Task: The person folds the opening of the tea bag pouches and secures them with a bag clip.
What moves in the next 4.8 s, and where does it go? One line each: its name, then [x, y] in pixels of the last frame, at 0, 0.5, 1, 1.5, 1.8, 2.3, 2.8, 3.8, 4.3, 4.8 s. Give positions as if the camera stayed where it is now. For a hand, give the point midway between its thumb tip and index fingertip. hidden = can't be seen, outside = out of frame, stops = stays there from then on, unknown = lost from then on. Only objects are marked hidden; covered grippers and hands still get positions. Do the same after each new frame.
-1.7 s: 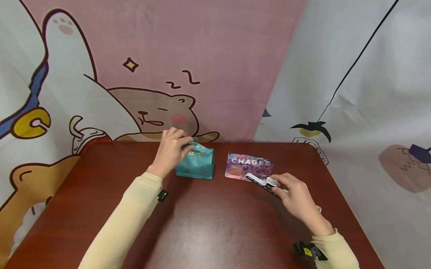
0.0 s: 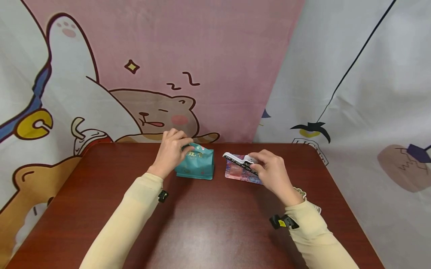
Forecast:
black and white bag clip: [244, 164] [239, 158] [232, 156] [226, 155] [224, 155] [223, 154] [222, 154] [218, 153] stops
right hand: [254, 160] [249, 155] [242, 153] [235, 151] [233, 151] [232, 150] [232, 150] [229, 148] stops

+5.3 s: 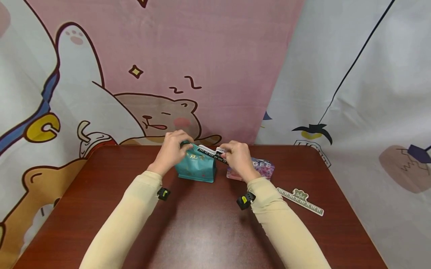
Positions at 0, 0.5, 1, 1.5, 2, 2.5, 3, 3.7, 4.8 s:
black and white bag clip: [217, 154] [216, 153] [213, 153] [212, 152] [211, 152] [212, 152] [210, 151] stops
left hand: [199, 145] [199, 146] [199, 146] [199, 145] [196, 144] [195, 144] [195, 144] [195, 144] [190, 143]
right hand: [226, 150] [225, 150] [223, 149] [222, 149] [222, 149] [222, 148] [220, 148] stops

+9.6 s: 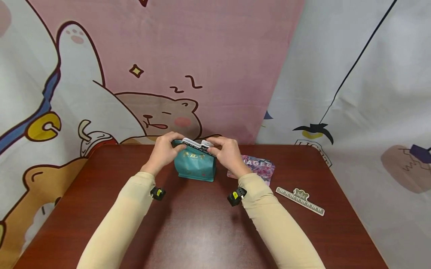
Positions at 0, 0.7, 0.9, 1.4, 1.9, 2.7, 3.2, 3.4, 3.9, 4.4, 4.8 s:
left hand: [191, 144] [194, 143] [194, 142] [196, 142] [200, 146] [218, 152] [231, 157] [233, 159] [243, 162] [250, 163] [254, 163]
right hand: [211, 144] [217, 146] [222, 146] [233, 147] [247, 149] [266, 156] [271, 159] [273, 160] [278, 163] stops

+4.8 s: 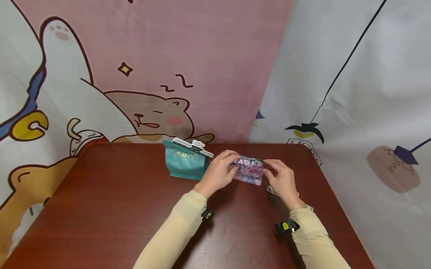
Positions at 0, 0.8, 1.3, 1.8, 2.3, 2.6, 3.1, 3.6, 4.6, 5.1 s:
pink and purple CHAGEE tea pouch: [247, 170] [252, 172] [253, 172] [254, 173] stops
left hand: [245, 163] [253, 162] [257, 162] [258, 161] [260, 162] stops

